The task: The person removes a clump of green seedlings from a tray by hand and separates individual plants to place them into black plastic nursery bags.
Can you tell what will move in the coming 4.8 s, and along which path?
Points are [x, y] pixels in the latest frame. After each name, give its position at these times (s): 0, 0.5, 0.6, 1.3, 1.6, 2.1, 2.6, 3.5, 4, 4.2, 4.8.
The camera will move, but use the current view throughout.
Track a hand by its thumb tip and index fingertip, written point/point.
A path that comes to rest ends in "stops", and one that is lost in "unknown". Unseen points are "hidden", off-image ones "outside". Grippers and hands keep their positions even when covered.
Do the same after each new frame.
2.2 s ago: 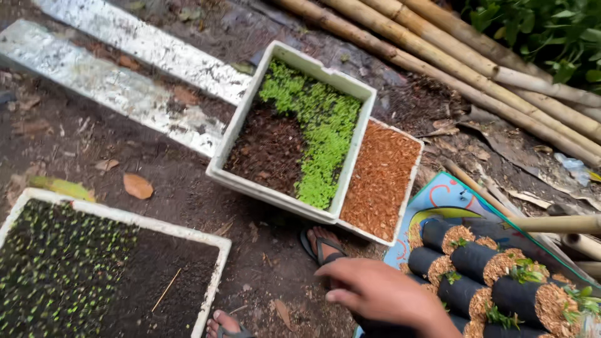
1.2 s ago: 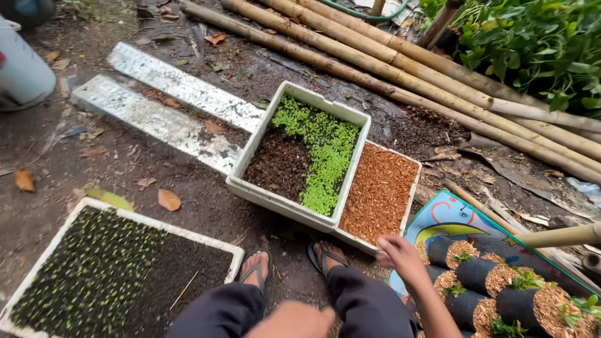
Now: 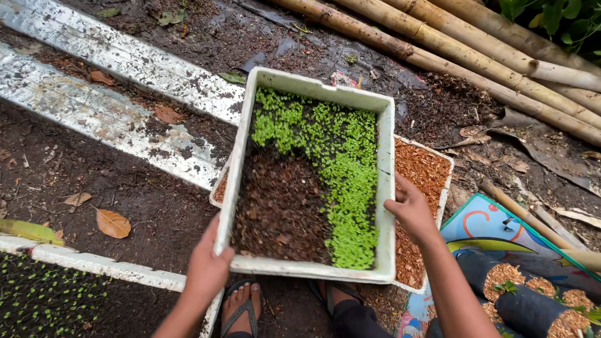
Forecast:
white foam box of seedlings: [312, 175] [292, 176] [289, 176] [283, 182] [276, 179] stops
clump of green seedlings with soil: [354, 246] [354, 246] [354, 246] [354, 246] [354, 246] [354, 246] [354, 246] [342, 228] [341, 226] [345, 225] [343, 216]
left hand: [230, 251]/[218, 211] [236, 284]/[211, 250] [236, 285]/[211, 252] [245, 272]/[212, 256] [237, 333]/outside outside [281, 294]/[275, 294] [326, 236]/[316, 229] [316, 227]/[318, 226] [322, 215]/[315, 221] [319, 207]/[323, 212]
right hand: [385, 205]/[391, 173] [373, 182]/[370, 146] [369, 179]/[364, 143] [357, 172]/[358, 146] [411, 181]/[411, 183] [352, 234]/[353, 220] [395, 213]/[394, 206] [395, 204]/[371, 205] stops

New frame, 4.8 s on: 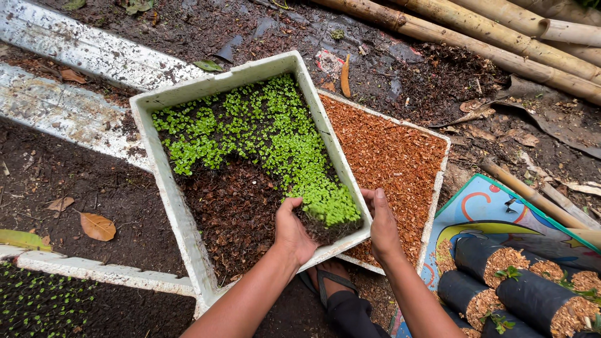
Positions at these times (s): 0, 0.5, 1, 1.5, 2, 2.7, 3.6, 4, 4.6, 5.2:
clump of green seedlings with soil: [328, 207] [309, 204] [305, 201] [299, 207] [298, 211] [289, 226] outside outside outside outside
left hand: [301, 199]/[309, 203] [278, 196]/[302, 202] [280, 203]/[292, 202] [271, 205]/[285, 201] [279, 217]/[284, 206] [265, 242]/[271, 224] outside outside outside outside
right hand: [382, 193]/[357, 193] [384, 192]/[357, 193] [373, 200]/[367, 191] [321, 238]/[322, 222] [325, 233]/[329, 214] [317, 265]/[318, 242] outside outside outside [351, 314]/[337, 309]

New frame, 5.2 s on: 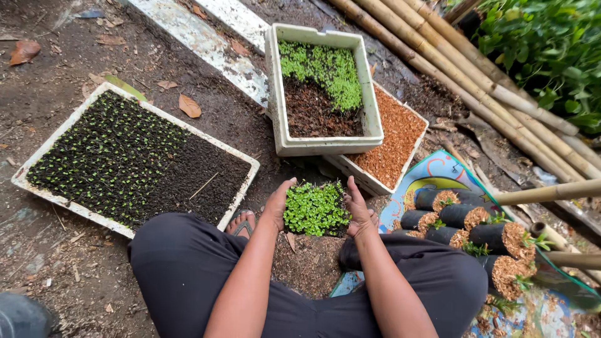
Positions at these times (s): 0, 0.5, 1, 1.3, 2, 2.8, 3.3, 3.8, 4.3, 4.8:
clump of green seedlings with soil: [316, 208] [315, 216] [330, 213] [322, 216] [305, 204] [294, 193] [285, 187] [292, 193] [306, 200] [293, 207]
smaller clump of green seedlings: hidden hidden hidden hidden [333, 216] [353, 204] [370, 197] [344, 105] [307, 101] [307, 101]
left hand: [290, 180]/[291, 186] [297, 183]/[293, 189] [315, 178]/[322, 189] [315, 190]/[316, 192] [303, 182]/[307, 182] [286, 173]/[294, 173] [279, 179]/[289, 179] [280, 175]/[292, 176] [292, 180]/[306, 182] [280, 188]/[295, 186]
right hand: [356, 184]/[342, 193] [361, 195]/[343, 200] [363, 182]/[331, 190] [363, 189]/[340, 195] [368, 195]/[361, 203] [379, 184]/[377, 202] [400, 181]/[382, 181] [380, 84]/[356, 85] [356, 117]/[349, 120] [338, 220]/[335, 209]

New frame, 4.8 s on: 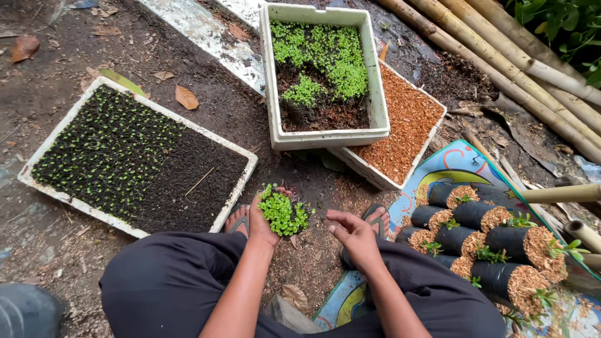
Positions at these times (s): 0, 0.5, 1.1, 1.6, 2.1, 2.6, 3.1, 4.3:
clump of green seedlings with soil: [283, 212] [299, 209] [342, 198] [328, 205] [312, 200] [312, 202] [310, 205] [319, 234]
left hand: [268, 191]/[286, 189] [284, 187]/[298, 183] [297, 182]/[294, 187] [307, 183]/[323, 183] [291, 178]/[312, 179] [291, 181]/[313, 179] [292, 188]/[314, 180] [315, 207]/[348, 199]
right hand: [330, 227]/[327, 215] [312, 237]/[316, 205] [334, 215]/[348, 196] [321, 221]/[340, 207] [348, 208]/[342, 205] [336, 211]/[338, 202] [339, 207]/[339, 206] [349, 200]/[351, 201]

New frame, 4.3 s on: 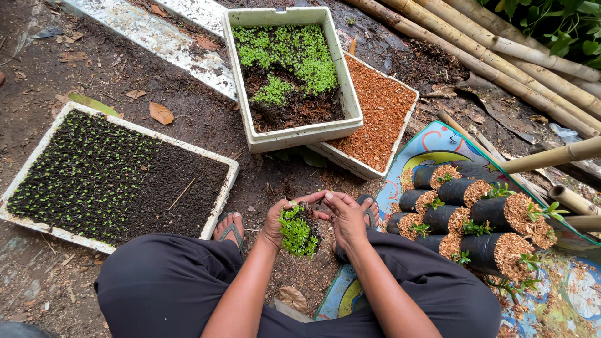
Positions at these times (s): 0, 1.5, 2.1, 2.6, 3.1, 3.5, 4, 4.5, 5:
clump of green seedlings with soil: [299, 231] [291, 226] [292, 232] [293, 234] [294, 234] [302, 239] [306, 242] stops
single tiny seedling: hidden hidden [320, 206] [321, 210] [332, 198] [336, 198] [326, 209] stops
left hand: [290, 204]/[325, 193] [277, 200]/[313, 197] [285, 203]/[313, 209] [288, 204]/[317, 212] [289, 204]/[319, 212] [308, 213]/[327, 220] [316, 215]/[322, 217] [318, 208]/[324, 214] [320, 214]/[325, 213]
right hand: [326, 194]/[328, 195] [326, 195]/[325, 195] [318, 211]/[310, 203] [314, 210]/[313, 207] [338, 195]/[336, 192] [332, 203]/[327, 196] [318, 217]/[313, 208] [317, 210]/[316, 207] [327, 201]/[327, 198]

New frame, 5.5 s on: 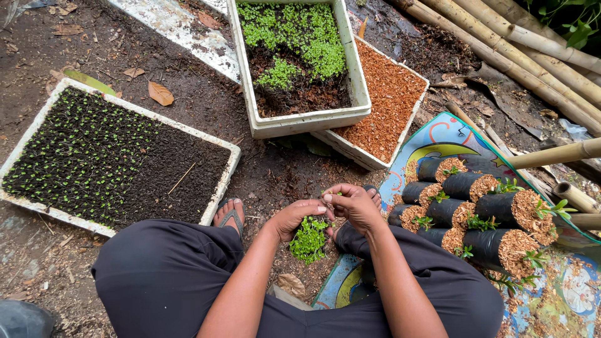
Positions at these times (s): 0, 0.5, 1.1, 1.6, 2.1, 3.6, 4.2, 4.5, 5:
clump of green seedlings with soil: [308, 240] [309, 240] [304, 241] [289, 230] [286, 227] [301, 232] [302, 231] [304, 233] [307, 236]
single tiny seedling: [336, 194] [338, 189] [233, 143] [190, 172] stops
left hand: [326, 211]/[330, 212] [325, 215]/[328, 216] [312, 218]/[316, 214] [293, 199]/[304, 206] [291, 193]/[311, 203] [307, 200]/[331, 200] [309, 201]/[333, 205] [315, 202]/[332, 208] [320, 206]/[330, 211]
right hand: [323, 197]/[324, 195] [335, 186]/[336, 183] [219, 155]/[227, 144] [229, 146]/[235, 153] [314, 210]/[315, 194] [335, 198]/[337, 199] [357, 188]/[353, 185] [330, 208]/[328, 199] [323, 214]/[322, 209]

